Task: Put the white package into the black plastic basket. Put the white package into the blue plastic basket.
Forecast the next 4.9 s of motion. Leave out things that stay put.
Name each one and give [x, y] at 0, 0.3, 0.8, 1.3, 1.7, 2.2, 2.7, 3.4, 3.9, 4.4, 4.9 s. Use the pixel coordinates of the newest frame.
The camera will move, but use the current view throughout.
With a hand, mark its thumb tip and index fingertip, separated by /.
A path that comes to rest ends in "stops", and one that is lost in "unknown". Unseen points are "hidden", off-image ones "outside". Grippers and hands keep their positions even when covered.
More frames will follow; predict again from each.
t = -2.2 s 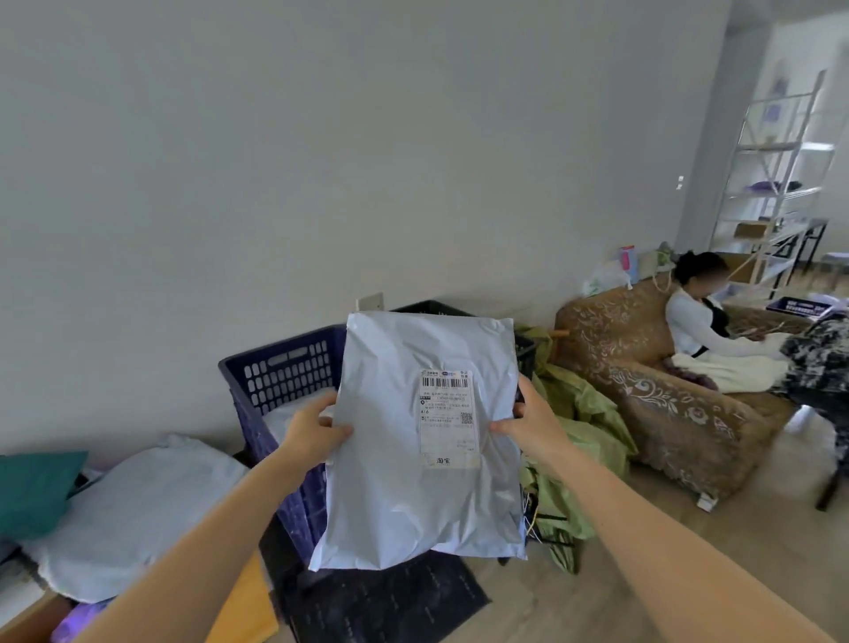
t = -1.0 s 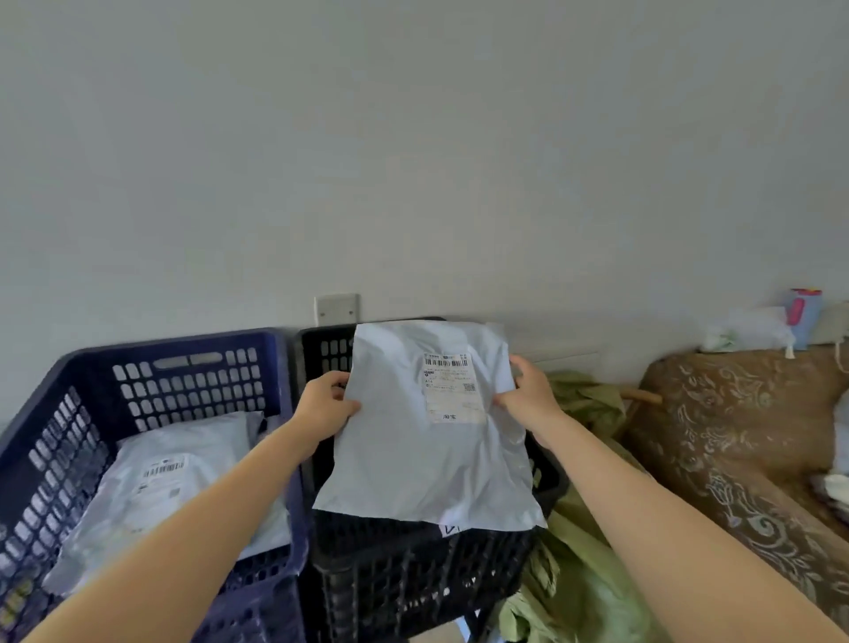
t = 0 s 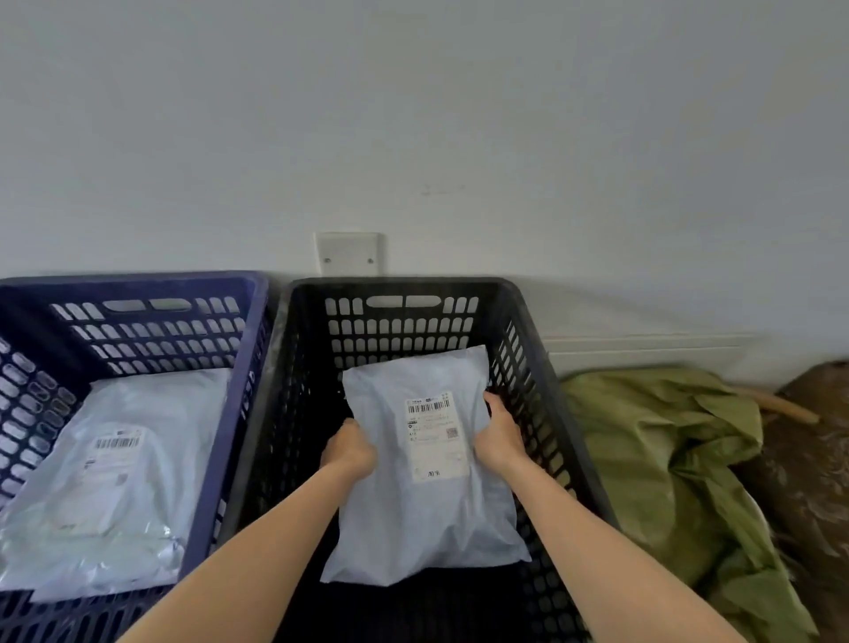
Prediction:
left hand: [359, 443]/[364, 434] [369, 442]/[365, 433] [429, 459]/[411, 424] [424, 463]/[407, 430] [413, 451]/[400, 419] [370, 461]/[363, 421] outside/[120, 569] unknown
right hand: [471, 421]/[481, 390] [472, 433]/[483, 399] [437, 445]/[448, 408] [437, 450]/[448, 416] [441, 443]/[454, 416] [440, 454]/[455, 416] [299, 600]/[318, 512] outside outside outside outside

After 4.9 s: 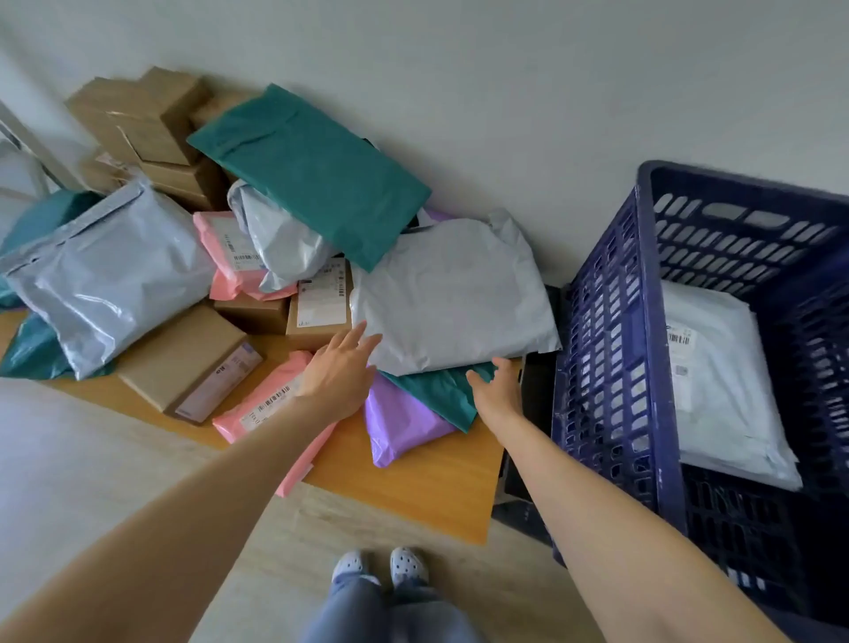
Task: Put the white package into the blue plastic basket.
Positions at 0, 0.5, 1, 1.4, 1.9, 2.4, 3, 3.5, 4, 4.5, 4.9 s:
white mailer with red handwriting: [451, 294] [451, 289] [458, 280] [469, 254] [475, 204] [452, 164] [399, 117] [363, 171] [308, 231] [361, 450] outside
left hand: [372, 361]/[379, 325] [400, 360]/[412, 328] [430, 357]/[436, 323] [458, 301]/[466, 276] [433, 180]/[425, 187] [383, 118]/[373, 136] [275, 105]/[286, 99] [221, 193]/[220, 131] [83, 271]/[95, 198] [105, 503]/[110, 411] outside/[386, 612]
right hand: [471, 369]/[489, 356] [473, 360]/[473, 373] [482, 347]/[480, 353] [510, 271]/[505, 277] [506, 256]/[511, 246] [480, 243]/[539, 242] [464, 229]/[506, 178] [465, 268]/[498, 192] [441, 360]/[500, 245] outside/[640, 563] outside

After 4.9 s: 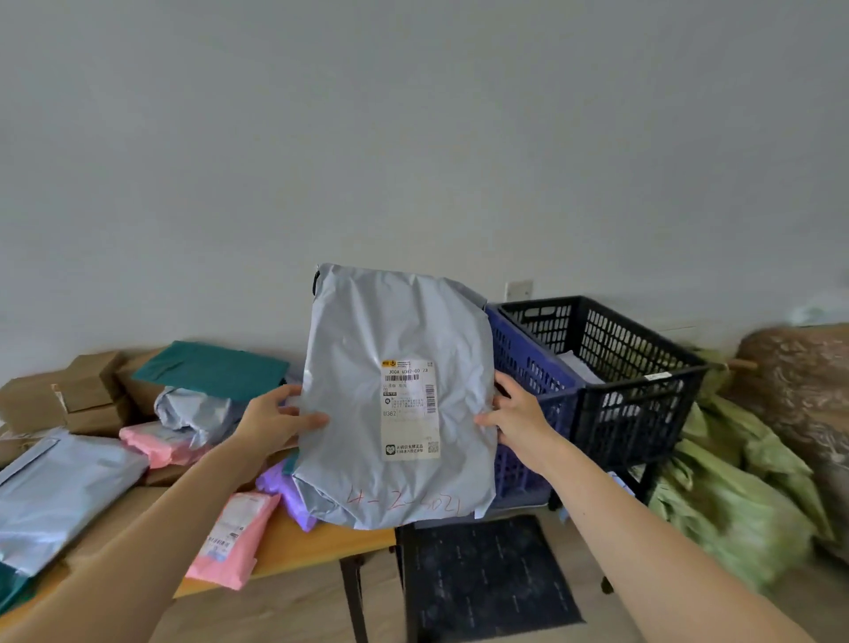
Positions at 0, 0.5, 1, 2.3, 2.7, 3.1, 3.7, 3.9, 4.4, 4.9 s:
white mailer with red handwriting: [398, 395] [563, 423] [567, 402] [473, 370] [468, 382] [467, 381] [463, 387] stops
left hand: [325, 424]/[316, 399] [473, 449]/[451, 421] [490, 411]/[481, 399] [434, 384]/[432, 382] [438, 396]/[421, 390] [459, 380]/[445, 365] [458, 390]/[444, 375] [458, 390]/[444, 376] [442, 353]/[427, 346] [374, 317]/[360, 310]
right hand: [473, 423]/[476, 372] [621, 431]/[607, 383] [607, 397]/[603, 373] [506, 372]/[498, 355] [494, 391]/[496, 372] [464, 380]/[467, 362] [460, 385]/[463, 368] [460, 386]/[462, 370] [460, 362]/[460, 349] [393, 327]/[396, 316]

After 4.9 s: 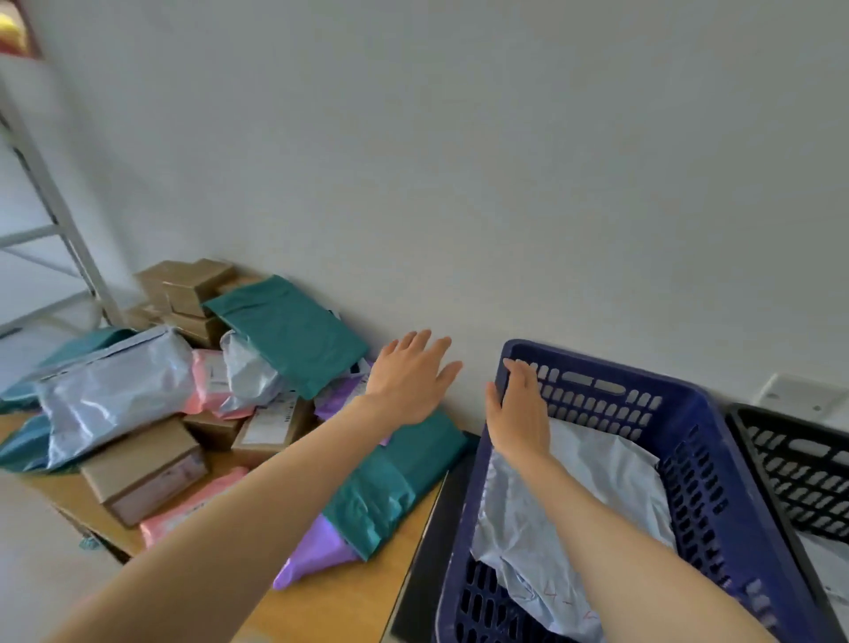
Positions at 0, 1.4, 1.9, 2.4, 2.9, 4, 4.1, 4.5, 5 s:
white mailer with yellow-marked label: [117, 388] [117, 388] [117, 388] [107, 382] [100, 367] [18, 306] [14, 303] outside [3, 272]
left hand: [454, 360]/[445, 335] outside/[31, 409] [14, 453]/[60, 408] [58, 426]/[87, 394] [61, 391]/[76, 393] outside outside outside outside
right hand: [490, 381]/[507, 360] [143, 410]/[153, 382] [139, 432]/[138, 399] [131, 437]/[131, 413] [115, 427]/[126, 407] [39, 300]/[50, 295] [24, 288]/[35, 282] outside [22, 267]/[43, 265]

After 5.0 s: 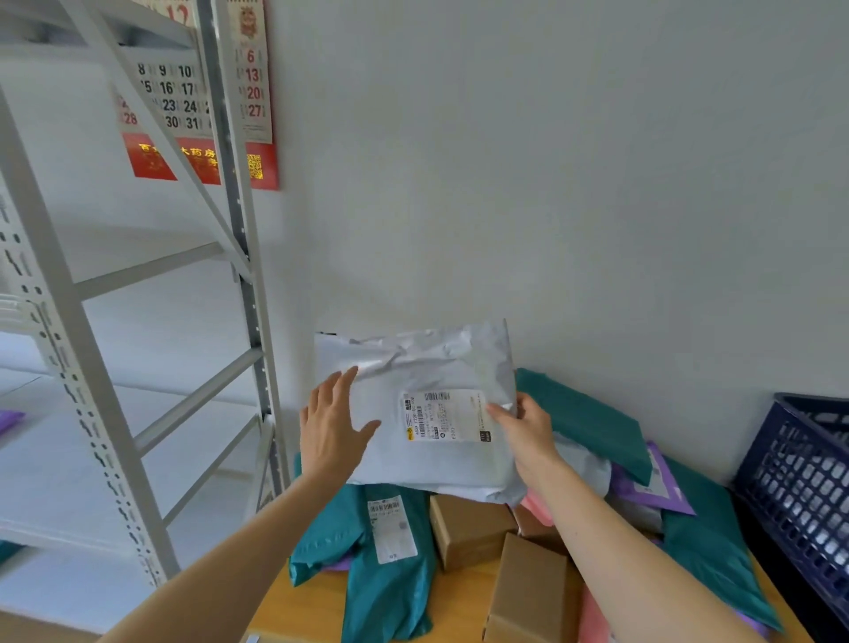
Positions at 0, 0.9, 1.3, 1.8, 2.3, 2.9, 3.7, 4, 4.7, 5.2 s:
white mailer with yellow-marked label: [422, 411] [424, 368] [408, 374] [399, 388] [464, 427] [758, 562] outside outside outside outside
left hand: [377, 417]/[351, 367] [391, 414]/[379, 398] [354, 401]/[347, 378] [330, 407]/[337, 377] [394, 436]/[400, 410] [647, 529]/[616, 490] outside outside outside outside
right hand: [486, 402]/[492, 397] [487, 405]/[490, 393] [513, 400]/[520, 384] [481, 416]/[497, 383] [552, 480]/[566, 438] outside outside outside outside outside

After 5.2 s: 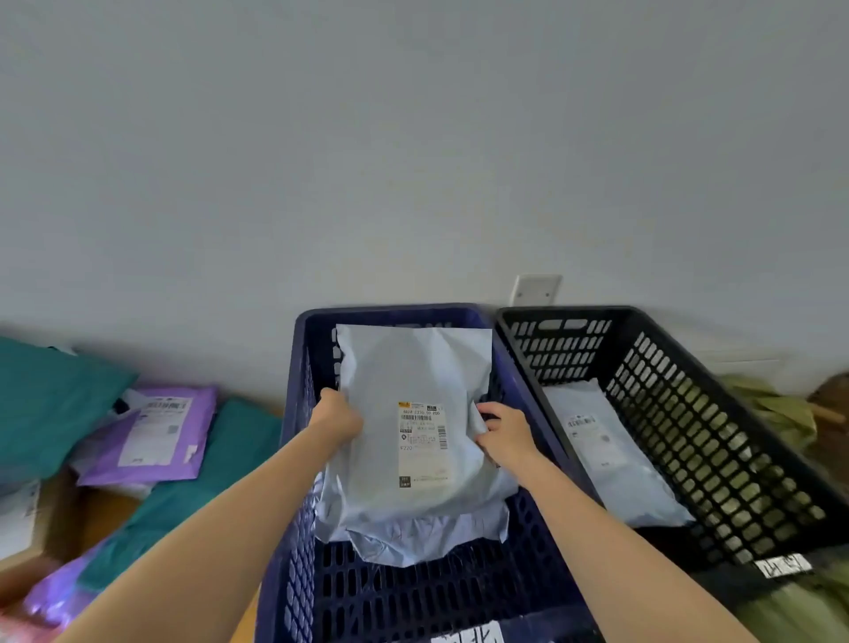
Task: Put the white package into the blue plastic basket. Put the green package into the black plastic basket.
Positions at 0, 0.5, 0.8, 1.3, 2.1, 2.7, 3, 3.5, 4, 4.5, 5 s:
white mailer with yellow-marked label: [414, 424] [400, 435] stops
large green mailer: [56, 402] [56, 402] [56, 402] [56, 402] [56, 402] [56, 402] [56, 402] [56, 402] [56, 402] [53, 390] [31, 391]
left hand: [343, 419]/[344, 414] [334, 435]/[308, 421] [361, 438]/[341, 408] [400, 438]/[385, 409] [395, 415]/[385, 388] [205, 389]/[198, 343] outside outside outside outside outside
right hand: [478, 440]/[473, 409] [470, 444]/[457, 432] [433, 426]/[436, 396] [411, 439]/[417, 404] [419, 414]/[421, 386] [273, 383]/[283, 354] [102, 409]/[123, 376] outside outside outside outside

